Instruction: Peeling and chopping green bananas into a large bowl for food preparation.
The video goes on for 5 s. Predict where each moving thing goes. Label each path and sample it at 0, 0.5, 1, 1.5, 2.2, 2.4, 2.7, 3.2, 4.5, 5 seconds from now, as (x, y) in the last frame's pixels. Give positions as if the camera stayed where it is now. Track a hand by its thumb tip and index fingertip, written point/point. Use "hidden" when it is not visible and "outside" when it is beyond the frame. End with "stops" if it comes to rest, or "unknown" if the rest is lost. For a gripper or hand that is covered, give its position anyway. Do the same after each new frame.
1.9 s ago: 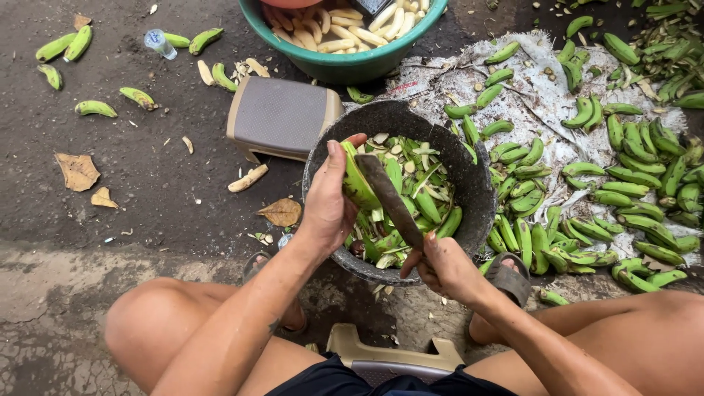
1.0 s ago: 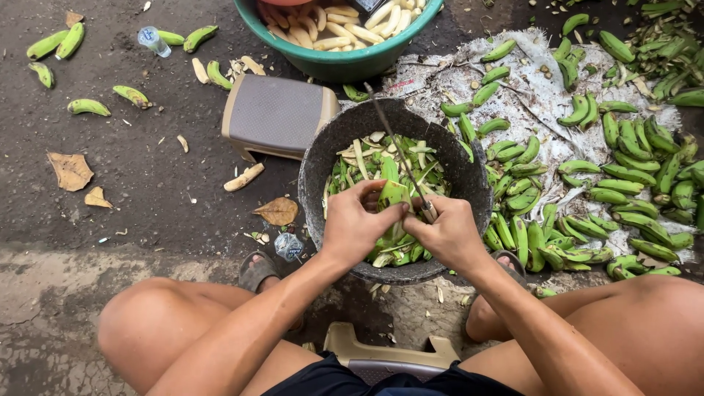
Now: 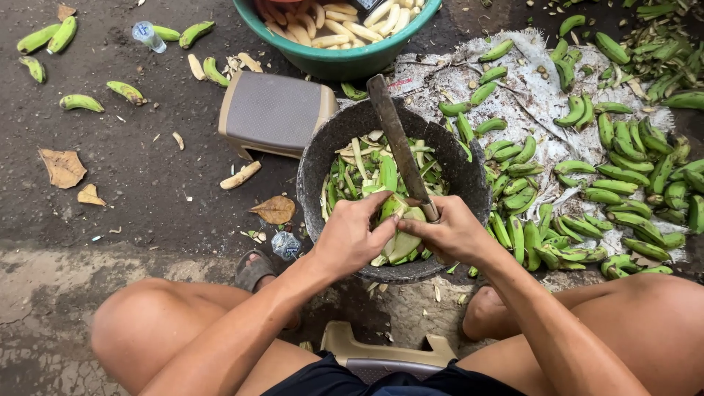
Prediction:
large rusty knife: (399, 146) (401, 140) (453, 135) (493, 120) (402, 141) (401, 144) (413, 141) (414, 147) (486, 115) (542, 104)
green banana, peeled pale: (398, 215) (399, 218) (409, 210) (374, 184) (388, 194) (388, 194) (395, 197) (388, 201) (405, 205) (325, 151)
left hand: (397, 222)/(394, 200) (395, 222)/(398, 199) (397, 209)/(410, 183) (377, 186)/(367, 154) (395, 203)/(383, 172) (395, 201)/(383, 171) (398, 205)/(392, 176) (392, 208)/(381, 178) (408, 215)/(401, 176) (329, 156)/(306, 131)
right hand: (401, 222)/(396, 214) (408, 218)/(402, 216) (431, 197)/(421, 193) (443, 196)/(434, 194) (397, 221)/(394, 204) (394, 220)/(396, 211) (401, 221)/(407, 226) (409, 224)/(406, 200) (426, 196)/(418, 191) (470, 171)/(468, 161)

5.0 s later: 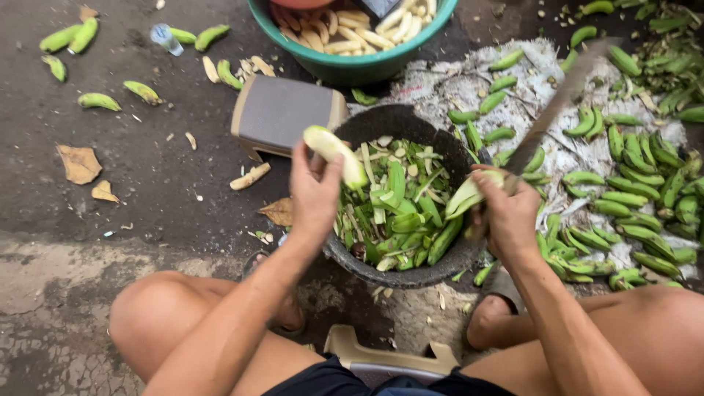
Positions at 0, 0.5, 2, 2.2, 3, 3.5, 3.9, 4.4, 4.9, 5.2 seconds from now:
large rusty knife: (550, 116) (417, 147) (415, 152) (432, 151) (429, 133) (366, 223) (377, 214) (422, 155) (382, 204) (376, 204)
green banana, peeled pale: (336, 156) (387, 188) (399, 209) (399, 212) (388, 214) (378, 196) (382, 203) (372, 187) (382, 196) (384, 191)
left hand: (339, 161)/(317, 136) (408, 199)/(389, 182) (417, 217)/(407, 209) (413, 227)/(408, 210) (378, 197)/(404, 213) (365, 168)/(391, 208) (372, 192)/(392, 224) (388, 188)/(376, 178) (396, 236)/(390, 191) (388, 213)/(384, 173)
right hand: (478, 179)/(476, 169) (401, 225)/(404, 205) (414, 222)/(408, 220) (423, 222)/(410, 215) (413, 209)/(412, 195) (400, 250)/(431, 247) (412, 237)/(445, 245) (419, 208)/(426, 237) (413, 224)/(448, 237) (410, 225)/(443, 241)

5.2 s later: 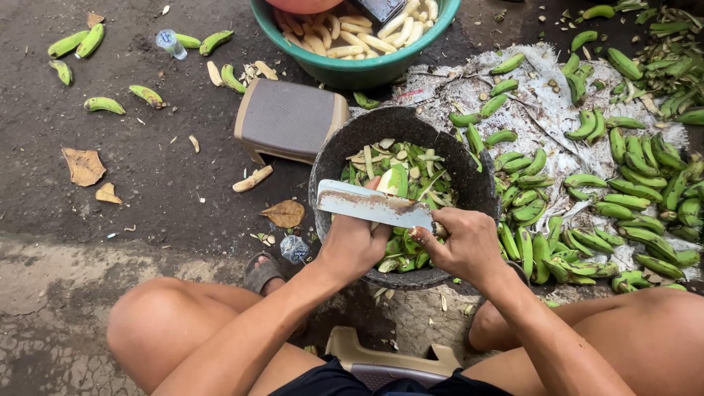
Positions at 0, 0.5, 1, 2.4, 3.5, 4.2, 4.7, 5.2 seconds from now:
large rusty knife: (380, 206) (405, 164) (398, 165) (378, 202) (387, 193) (392, 197) (407, 162) (453, 131)
green banana, peeled pale: (387, 192) (389, 202) (389, 196) (378, 215) (379, 227) (357, 190) (368, 192) (374, 45)
left hand: (392, 214)/(387, 175) (402, 213)/(389, 184) (381, 211)/(385, 186) (367, 199)/(385, 199) (370, 203)/(394, 207) (367, 183)/(362, 172) (362, 179)/(362, 173) (350, 123)/(361, 140)
right hand: (413, 226)/(446, 242) (434, 195)/(422, 218) (429, 201)/(444, 237) (415, 227)/(442, 241) (419, 217)/(443, 239) (423, 226)/(451, 248) (430, 196)/(438, 238) (479, 177)/(452, 205)

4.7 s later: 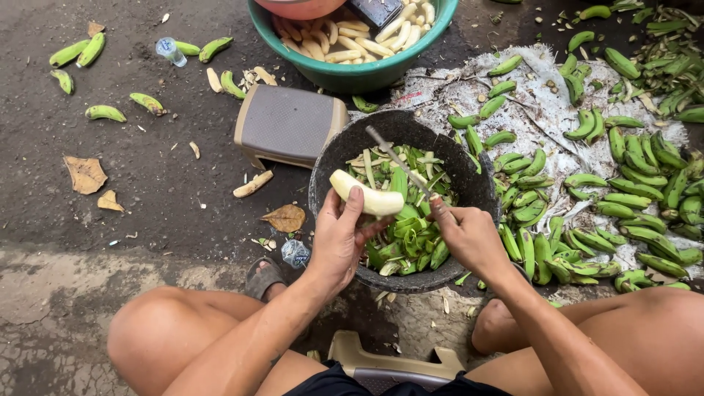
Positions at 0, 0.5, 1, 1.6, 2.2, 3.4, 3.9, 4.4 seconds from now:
large rusty knife: (404, 166) (449, 135) (472, 123) (467, 118) (466, 121) (388, 216) (417, 173) (379, 239)
green banana, peeled pale: (366, 197) (369, 50) stops
green banana with dark spot: hidden hidden hidden hidden (393, 213) (393, 225) (371, 199) (374, 222)
left hand: (359, 185)/(360, 178) (346, 129)/(358, 145) (410, 216)/(421, 208) (385, 204)/(384, 205) (390, 215)/(391, 200) (402, 253)/(410, 240) (372, 187)/(351, 184) (398, 239)/(395, 239)
right hand: (428, 199)/(437, 242) (476, 180)/(450, 209) (494, 175)/(462, 193) (491, 173)/(457, 194) (488, 176)/(456, 200) (423, 233)/(452, 254) (450, 210)/(422, 239) (415, 258)/(444, 266)

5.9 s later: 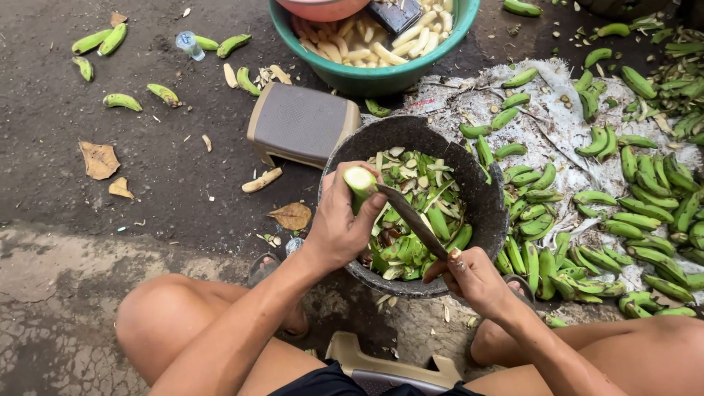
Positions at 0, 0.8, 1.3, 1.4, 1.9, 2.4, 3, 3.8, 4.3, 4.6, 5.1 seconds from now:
large rusty knife: (414, 221) (415, 226) (408, 218) (405, 216) (393, 218) (404, 214) (443, 163) (413, 224) (412, 227) (416, 221) (420, 222)
green banana with dark spot: (362, 189) (362, 194) (366, 191) (370, 195) (367, 201) (371, 195) (405, 209) (357, 180) (360, 191) (359, 182) (363, 180)
left hand: (381, 195)/(373, 176) (381, 202)/(377, 181) (361, 184)/(381, 179) (353, 180)/(359, 173) (343, 167)/(372, 181) (348, 174)/(348, 166) (396, 188)/(414, 223) (380, 188)/(369, 164) (383, 197)/(371, 175) (382, 191)/(372, 169) (387, 195)/(373, 168)
right hand: (451, 249)/(423, 282) (449, 258)/(430, 294) (437, 255)/(413, 301) (435, 254)/(408, 299) (420, 246)/(421, 285) (431, 248)/(397, 302) (406, 237)/(417, 219) (446, 258)/(408, 289) (442, 259)/(411, 296) (451, 247)/(424, 297) (456, 246)/(443, 277)

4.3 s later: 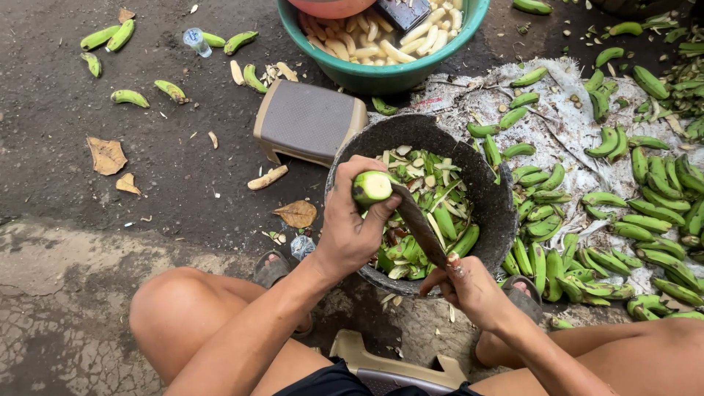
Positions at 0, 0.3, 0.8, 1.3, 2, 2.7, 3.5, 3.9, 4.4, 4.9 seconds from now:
large rusty knife: (421, 227) (425, 221) (429, 221) (429, 219) (460, 157) (444, 159) (455, 150) (456, 147) (466, 151) (464, 148)
green banana with dark spot: (372, 189) (371, 181) (375, 179) (374, 179) (423, 216) (423, 218) (408, 199) (404, 202) (413, 203) (395, 199)
left hand: (395, 196)/(382, 173) (394, 190)/(384, 167) (399, 194)/(385, 166) (398, 194)/(385, 169) (436, 229)/(422, 197) (432, 225)/(429, 197) (412, 195)/(407, 170) (417, 204)/(403, 178) (426, 209)/(413, 184) (407, 213)/(400, 187)
right hand: (452, 259)/(419, 296) (461, 247)/(432, 298) (465, 246)/(451, 277) (465, 245)/(457, 273) (424, 242)/(430, 242) (433, 233)/(435, 254) (420, 221)/(426, 231) (416, 227)/(428, 242) (427, 221)/(429, 242) (453, 222)/(459, 236)

